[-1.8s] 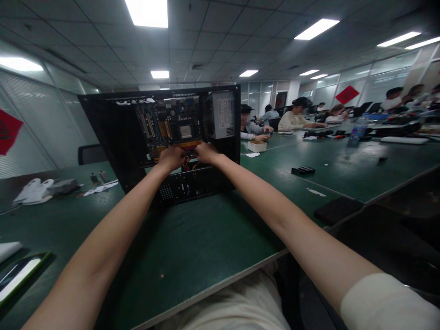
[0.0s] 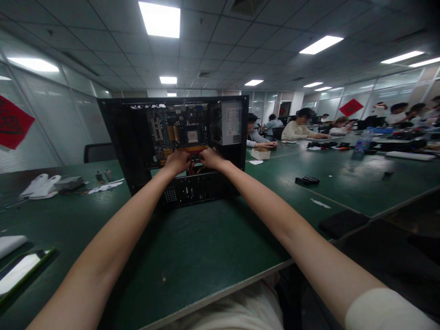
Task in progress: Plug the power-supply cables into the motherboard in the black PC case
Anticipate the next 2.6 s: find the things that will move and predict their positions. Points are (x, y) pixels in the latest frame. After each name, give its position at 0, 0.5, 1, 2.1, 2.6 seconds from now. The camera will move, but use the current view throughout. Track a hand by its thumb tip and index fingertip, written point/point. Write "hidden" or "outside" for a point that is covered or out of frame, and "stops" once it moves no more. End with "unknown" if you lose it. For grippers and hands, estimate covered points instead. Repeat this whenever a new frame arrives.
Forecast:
left hand: (190, 162)/(190, 162) (189, 162)/(190, 163) (189, 163)/(191, 163) (193, 168)/(188, 176) (185, 166)/(182, 173)
right hand: (202, 159)/(200, 161) (202, 159)/(201, 162) (201, 160)/(201, 162) (226, 173)/(232, 172) (224, 175)/(229, 174)

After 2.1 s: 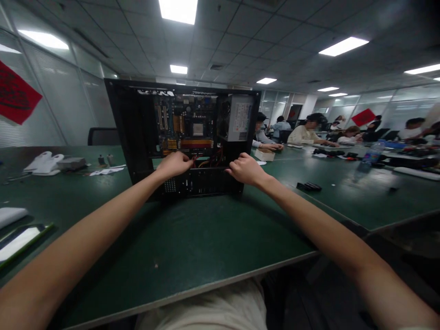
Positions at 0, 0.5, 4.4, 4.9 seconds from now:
black open-sided PC case: (186, 139) (185, 140) (175, 138) (185, 143)
multicolored power cable bundle with connector: (195, 162) (192, 160) (151, 167) (184, 161)
left hand: (195, 161)/(190, 169) (187, 158)/(184, 165) (150, 154)/(151, 161) (173, 160)/(171, 165)
right hand: (227, 170)/(234, 170) (226, 172)/(231, 171) (129, 207)/(142, 199) (205, 181)/(210, 175)

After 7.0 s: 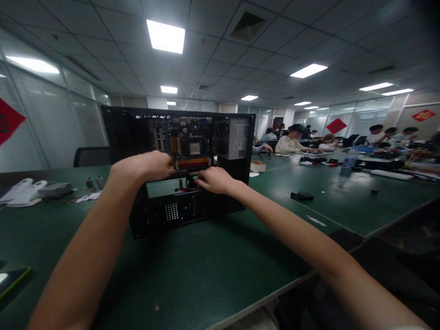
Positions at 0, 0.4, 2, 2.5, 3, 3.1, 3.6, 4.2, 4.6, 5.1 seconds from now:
multicolored power cable bundle with connector: (190, 186) (183, 189) (219, 178) (220, 178) (221, 177) (221, 178) (214, 175) (215, 168) (211, 168) (212, 165)
right hand: (195, 182)/(202, 183) (178, 194)/(179, 187) (210, 178)/(211, 177) (211, 180)/(211, 176) (212, 178)/(212, 176) (212, 177)/(212, 176) (200, 176)/(196, 173) (207, 162)/(197, 158) (204, 163)/(194, 159) (208, 158)/(197, 154)

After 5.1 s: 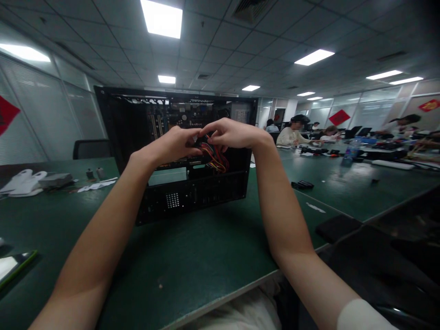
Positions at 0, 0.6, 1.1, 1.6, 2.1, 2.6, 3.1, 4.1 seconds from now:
multicolored power cable bundle with connector: (212, 153) (210, 154) (209, 157) (205, 160) (205, 160) (206, 162) (204, 163) (195, 168)
left hand: (202, 154)/(206, 139) (200, 154)/(203, 140) (197, 157)/(200, 144) (189, 156)/(196, 142) (194, 153)/(198, 144) (200, 157)/(198, 156) (199, 159)/(197, 159) (192, 166)/(188, 163)
right hand: (208, 144)/(196, 141) (204, 147)/(194, 142) (201, 148)/(192, 146) (199, 147)/(187, 146) (201, 150)/(194, 150) (203, 158)/(197, 154) (203, 158)/(200, 157) (203, 166)/(201, 165)

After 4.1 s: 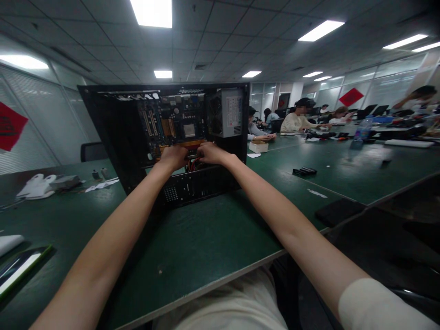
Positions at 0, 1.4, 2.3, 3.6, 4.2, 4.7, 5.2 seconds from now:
right hand: (200, 160)/(199, 158) (199, 160)/(198, 158) (198, 160)/(198, 159) (199, 160)/(198, 158) (196, 158)/(193, 158) (193, 158)/(190, 155) (193, 157)/(190, 156)

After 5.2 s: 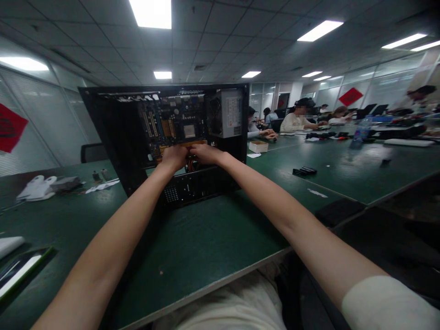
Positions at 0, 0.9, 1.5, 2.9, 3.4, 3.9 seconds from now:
right hand: (194, 158)/(190, 157) (193, 158)/(190, 155) (194, 159)/(194, 156) (200, 155)/(199, 159) unknown

